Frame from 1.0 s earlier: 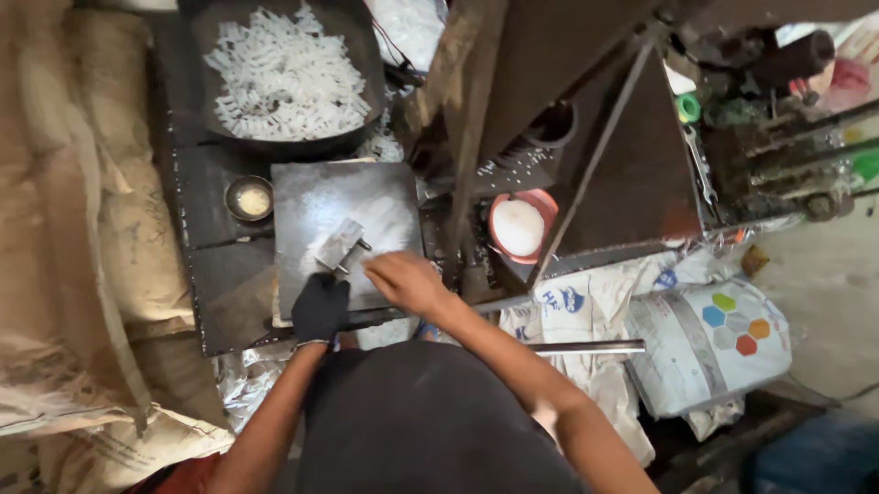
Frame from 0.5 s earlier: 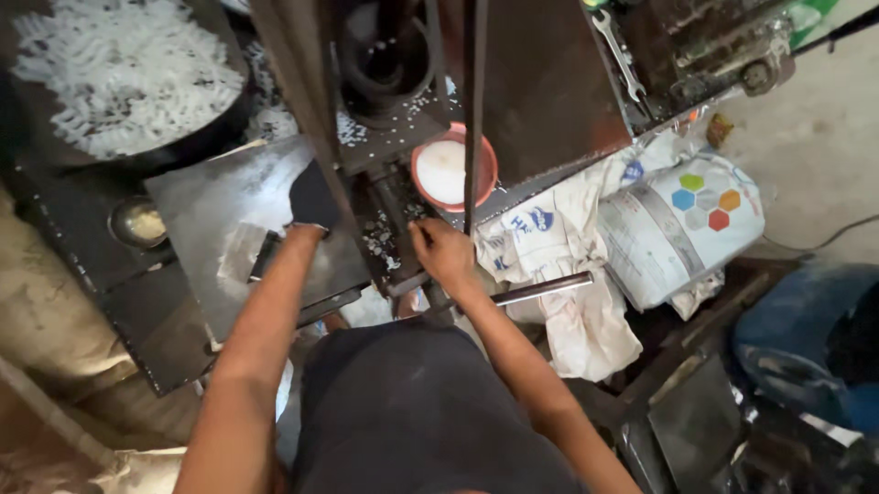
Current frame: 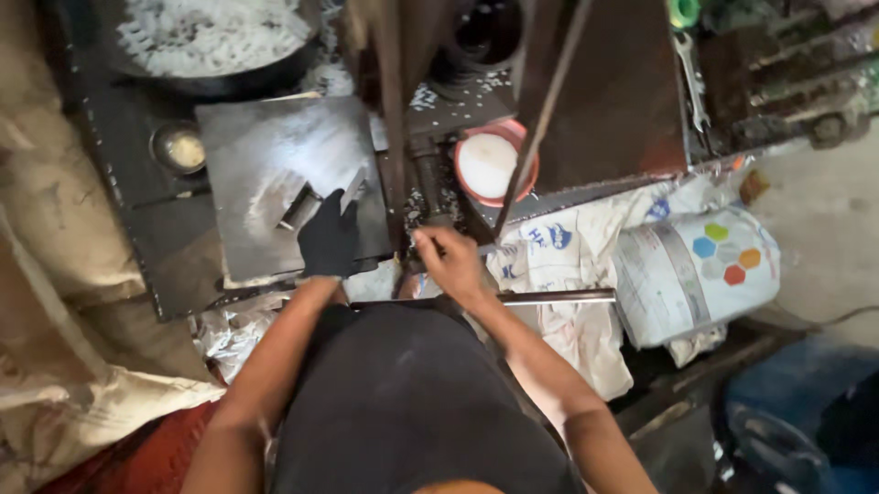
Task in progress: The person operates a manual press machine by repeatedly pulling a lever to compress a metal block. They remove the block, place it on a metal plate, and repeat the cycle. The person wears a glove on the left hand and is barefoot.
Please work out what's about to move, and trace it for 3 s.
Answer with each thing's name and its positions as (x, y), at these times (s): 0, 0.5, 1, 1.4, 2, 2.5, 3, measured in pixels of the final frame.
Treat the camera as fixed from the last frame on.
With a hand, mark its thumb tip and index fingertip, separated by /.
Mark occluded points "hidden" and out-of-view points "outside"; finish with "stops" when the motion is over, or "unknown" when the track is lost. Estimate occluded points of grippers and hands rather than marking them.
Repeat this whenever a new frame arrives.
metal mold block with guide pins: (288, 200) (279, 197) (308, 186) (365, 129) (390, 118) hidden hidden
plain metal mold half: (354, 187) (322, 211) (314, 195) (369, 138) hidden hidden hidden
long steel handle bar: (494, 299) (494, 299) (494, 299) (494, 299) (494, 299) (494, 299) (437, 302)
left hand: (353, 207)/(340, 191) (253, 220)/(244, 204) (315, 215)/(286, 183) (367, 160)/(346, 120) (390, 136)/(376, 115) (392, 136)/(389, 121) (325, 233)/(331, 235)
right hand: (414, 238)/(415, 232) (307, 221)/(332, 187) (384, 238)/(380, 232) (458, 200)/(463, 196) (454, 200)/(460, 199) (453, 197)/(458, 197) (480, 272)/(484, 266)

